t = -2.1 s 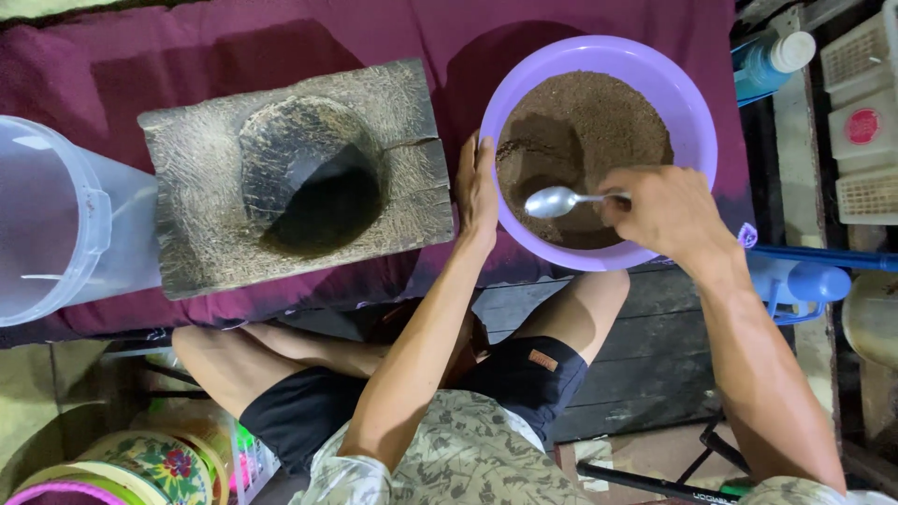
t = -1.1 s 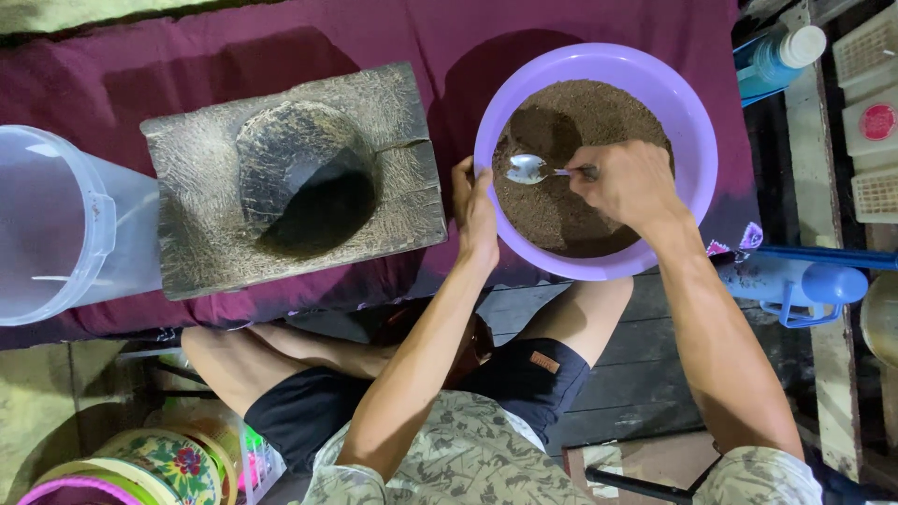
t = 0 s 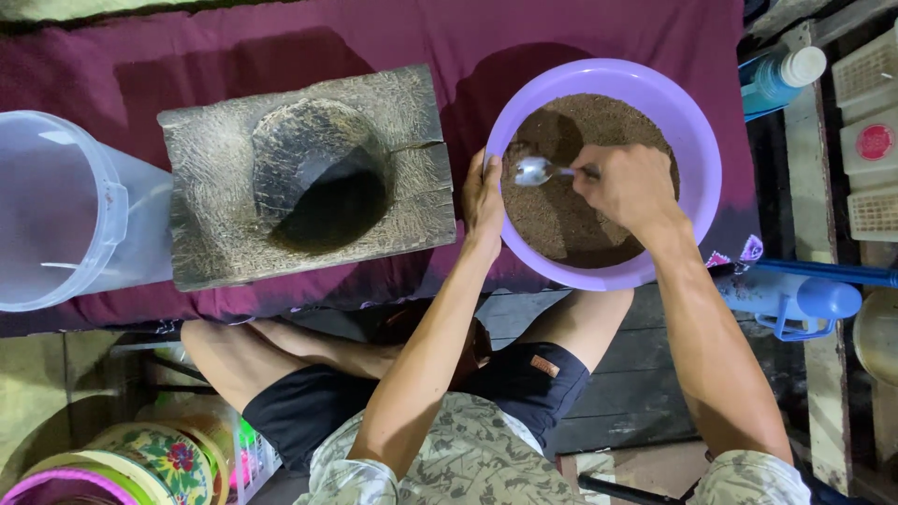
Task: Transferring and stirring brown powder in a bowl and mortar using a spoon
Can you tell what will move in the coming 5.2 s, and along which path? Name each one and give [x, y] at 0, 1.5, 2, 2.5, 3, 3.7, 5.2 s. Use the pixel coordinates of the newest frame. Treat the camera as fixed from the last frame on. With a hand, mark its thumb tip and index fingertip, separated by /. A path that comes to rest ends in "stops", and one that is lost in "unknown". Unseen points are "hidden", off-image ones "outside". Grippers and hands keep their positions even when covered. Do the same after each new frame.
metal spoon: [551, 171] [561, 174] [572, 212] [552, 186] [563, 156] [556, 215] [566, 157]
left hand: [491, 155]/[494, 141] [503, 143]/[506, 127] [505, 137]/[499, 124] [506, 144]/[507, 132] [503, 150]/[503, 139] [504, 157]/[505, 143] [500, 164]/[497, 149]
right hand: [585, 173]/[580, 168] [592, 179]/[587, 172] [605, 215]/[601, 207] [585, 187]/[581, 179] [595, 163]/[594, 157] [592, 217]/[590, 208] [601, 160]/[596, 157]

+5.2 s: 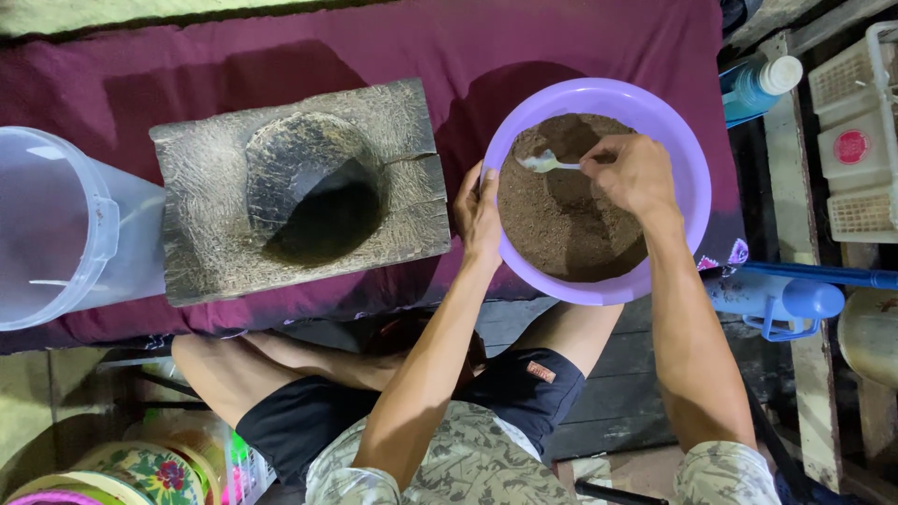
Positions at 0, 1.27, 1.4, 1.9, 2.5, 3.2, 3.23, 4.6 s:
metal spoon: [557, 164] [551, 223] [550, 227] [548, 195] [561, 172] [547, 204] [547, 201] [557, 174]
left hand: [492, 172]/[489, 157] [493, 169]/[494, 159] [497, 156]/[490, 146] [497, 157]/[502, 143] [492, 174]/[494, 162] [500, 161]/[499, 144] [499, 163]/[497, 146] [500, 159]/[499, 153]
right hand: [590, 167]/[585, 164] [584, 227]/[581, 218] [581, 228]/[580, 220] [573, 197]/[573, 191] [588, 177]/[588, 174] [572, 201]/[571, 195] [572, 201]/[571, 194] [584, 180]/[584, 175]

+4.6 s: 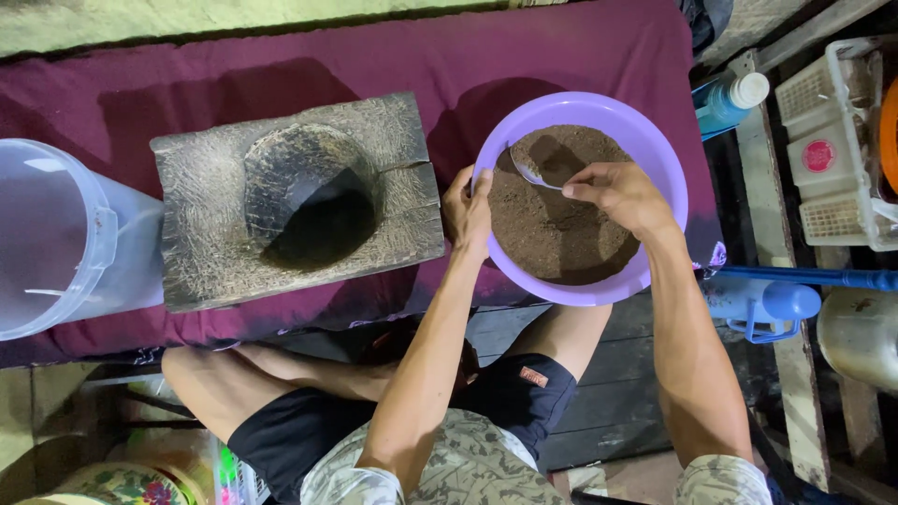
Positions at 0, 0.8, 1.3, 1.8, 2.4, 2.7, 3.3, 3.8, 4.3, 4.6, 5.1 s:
metal spoon: [542, 182] [539, 190] [534, 177] [534, 162] [533, 158] [532, 162] [533, 160] [542, 165] [540, 225] [540, 214] [534, 202]
right hand: [567, 187]/[567, 183] [566, 196]/[565, 195] [561, 192]/[559, 187] [559, 181]/[555, 179] [560, 178]/[554, 176] [558, 177]/[554, 173] [560, 174]/[555, 169] [567, 180]/[560, 182] [573, 226]/[570, 219] [571, 213]/[570, 209] [568, 195]/[566, 193]

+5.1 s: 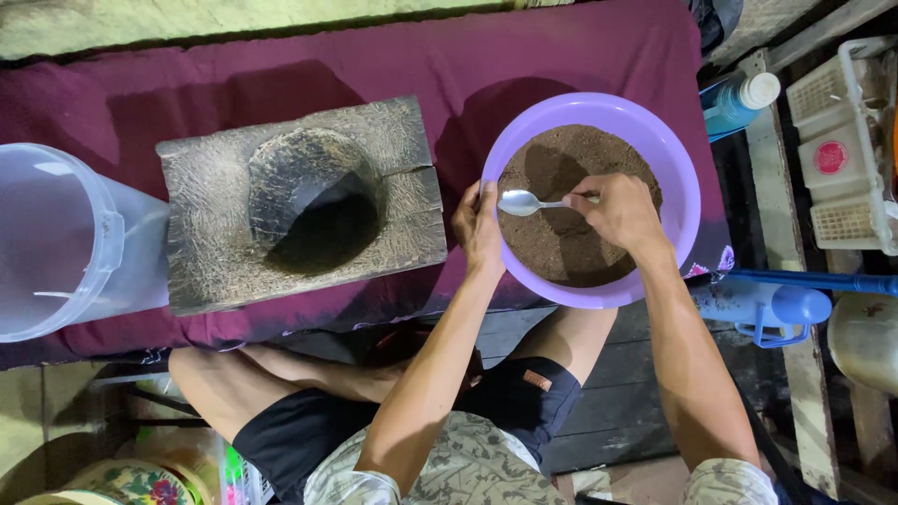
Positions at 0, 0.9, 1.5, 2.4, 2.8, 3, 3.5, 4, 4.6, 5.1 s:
left hand: [489, 181]/[490, 174] [497, 169]/[493, 155] [480, 166]/[475, 156] [489, 189]/[488, 175] [498, 164]/[499, 150] [496, 169]/[498, 155] [491, 188]/[488, 175] [494, 159]/[491, 147] [488, 185]/[486, 173] [495, 159]/[492, 144]

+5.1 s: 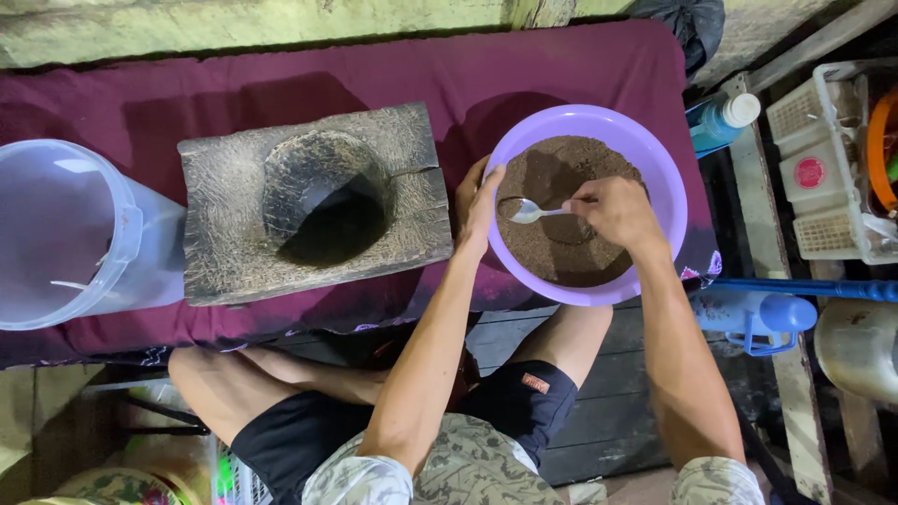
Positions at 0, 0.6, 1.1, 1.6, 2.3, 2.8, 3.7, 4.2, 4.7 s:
metal spoon: [543, 212] [541, 193] [546, 210] [540, 192] [541, 207] [543, 184] [542, 205] [552, 173] [551, 177]
left hand: [497, 164]/[494, 151] [494, 189]/[489, 174] [499, 162]/[493, 154] [494, 181]/[489, 166] [500, 158]/[492, 151] [495, 172]/[493, 160] [492, 162]/[495, 152] [486, 176]/[487, 166] [487, 179]/[477, 170]
right hand: [571, 203]/[572, 204] [569, 182]/[568, 184] [572, 200]/[572, 202] [568, 183]/[568, 186] [570, 200]/[570, 200] [574, 179]/[573, 180] [562, 208]/[565, 202] [576, 179]/[579, 176] [575, 188]/[579, 186]

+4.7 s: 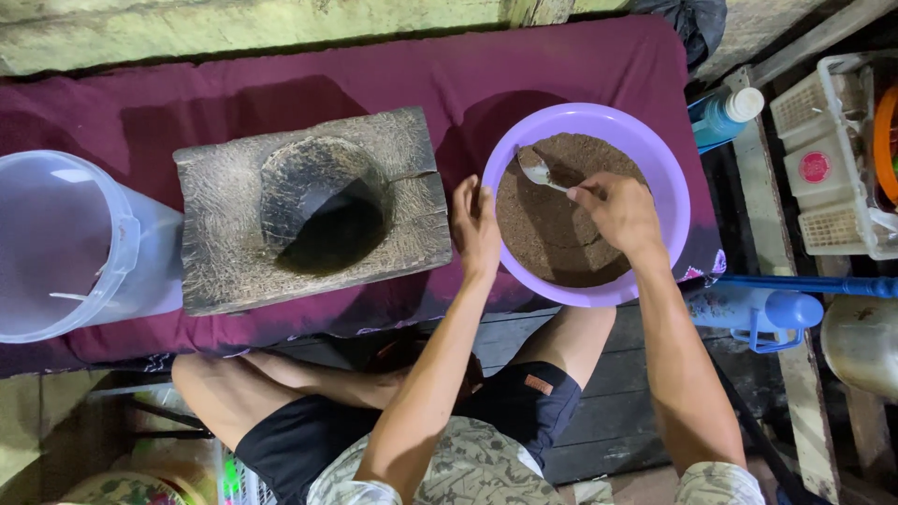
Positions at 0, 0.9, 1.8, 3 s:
metal spoon: [549, 181] [538, 176] [533, 163] [545, 224]
left hand: [484, 185]/[474, 175] [489, 178]/[487, 150] [488, 178]/[486, 150] [496, 165]/[493, 156]
right hand: [573, 191]/[577, 189] [564, 190]/[558, 203] [561, 179]/[550, 189] [576, 225]/[573, 221]

